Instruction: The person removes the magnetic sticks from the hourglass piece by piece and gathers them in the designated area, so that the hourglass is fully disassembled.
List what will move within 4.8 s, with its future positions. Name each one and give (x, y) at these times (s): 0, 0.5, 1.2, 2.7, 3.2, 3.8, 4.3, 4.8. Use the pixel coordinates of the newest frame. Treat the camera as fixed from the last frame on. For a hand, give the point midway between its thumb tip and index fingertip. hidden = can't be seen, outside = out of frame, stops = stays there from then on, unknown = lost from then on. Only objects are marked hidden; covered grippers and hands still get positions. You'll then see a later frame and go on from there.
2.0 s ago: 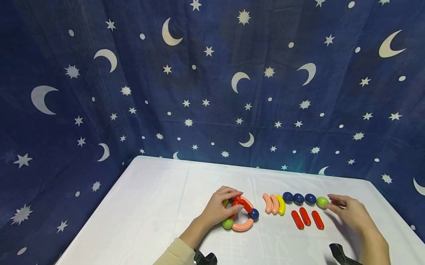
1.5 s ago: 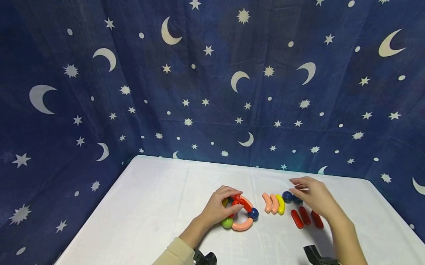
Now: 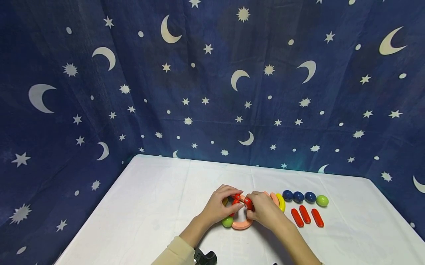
red straight magnetic stick: (248, 202) (258, 198) (324, 203) hidden (328, 218) stops
left hand: (244, 200) (244, 200) (244, 201) (244, 201) (245, 201) (244, 201) (240, 195) (235, 196)
right hand: (250, 211) (257, 204) (323, 203) unknown

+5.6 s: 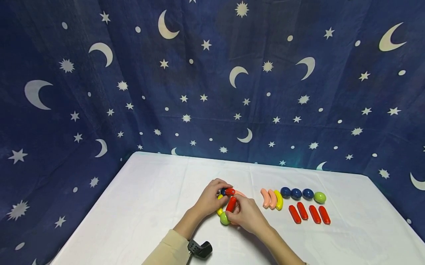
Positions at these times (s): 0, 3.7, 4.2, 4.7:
red straight magnetic stick: (231, 205) hidden (336, 216) (336, 216)

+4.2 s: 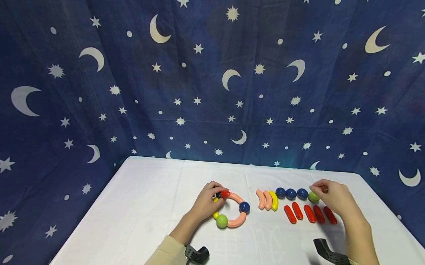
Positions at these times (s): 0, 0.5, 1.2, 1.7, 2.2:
red straight magnetic stick: (225, 194) (226, 195) (227, 193) (232, 189) (266, 177)

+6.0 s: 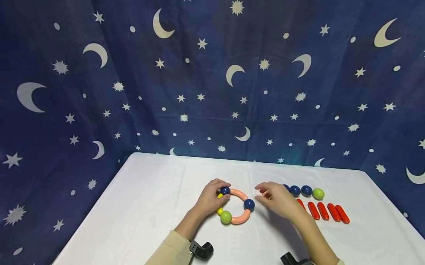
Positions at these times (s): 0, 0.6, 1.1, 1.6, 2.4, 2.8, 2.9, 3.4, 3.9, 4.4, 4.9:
dark blue magnetic ball: (249, 205) (249, 204) (250, 204) (251, 204) (251, 204) (257, 199) (262, 196) (318, 181) (331, 194) stops
right hand: (259, 195) (246, 207) (247, 207) (248, 208) (249, 208) (252, 201) (257, 198) (315, 183) (336, 194) (334, 197) (333, 196)

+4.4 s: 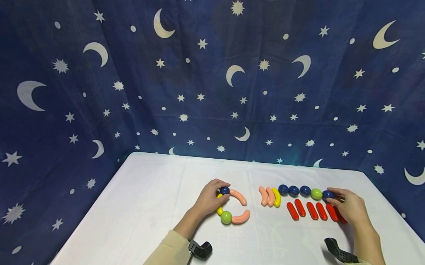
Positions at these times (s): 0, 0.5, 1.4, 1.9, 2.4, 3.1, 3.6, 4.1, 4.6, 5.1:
pink curved magnetic stick: (242, 219) (242, 219) (242, 219) (242, 219) (239, 218) (241, 214) (261, 191) (259, 192) (257, 195) (259, 196)
right hand: (332, 197) (332, 197) (326, 185) (248, 205) (234, 223) (238, 216) (259, 186) (258, 186) (255, 192) (257, 190)

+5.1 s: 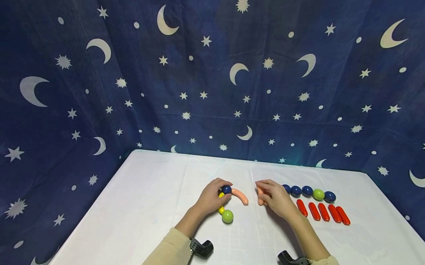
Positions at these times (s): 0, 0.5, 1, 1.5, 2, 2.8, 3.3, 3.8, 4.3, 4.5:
pink curved magnetic stick: (241, 196) (241, 196) (241, 196) (241, 196) (240, 196) (241, 199) (254, 193) (253, 194) stops
right hand: (259, 190) (260, 191) (261, 192) (256, 192) (242, 199) (243, 200) (253, 193) (255, 196) (252, 199) (252, 199)

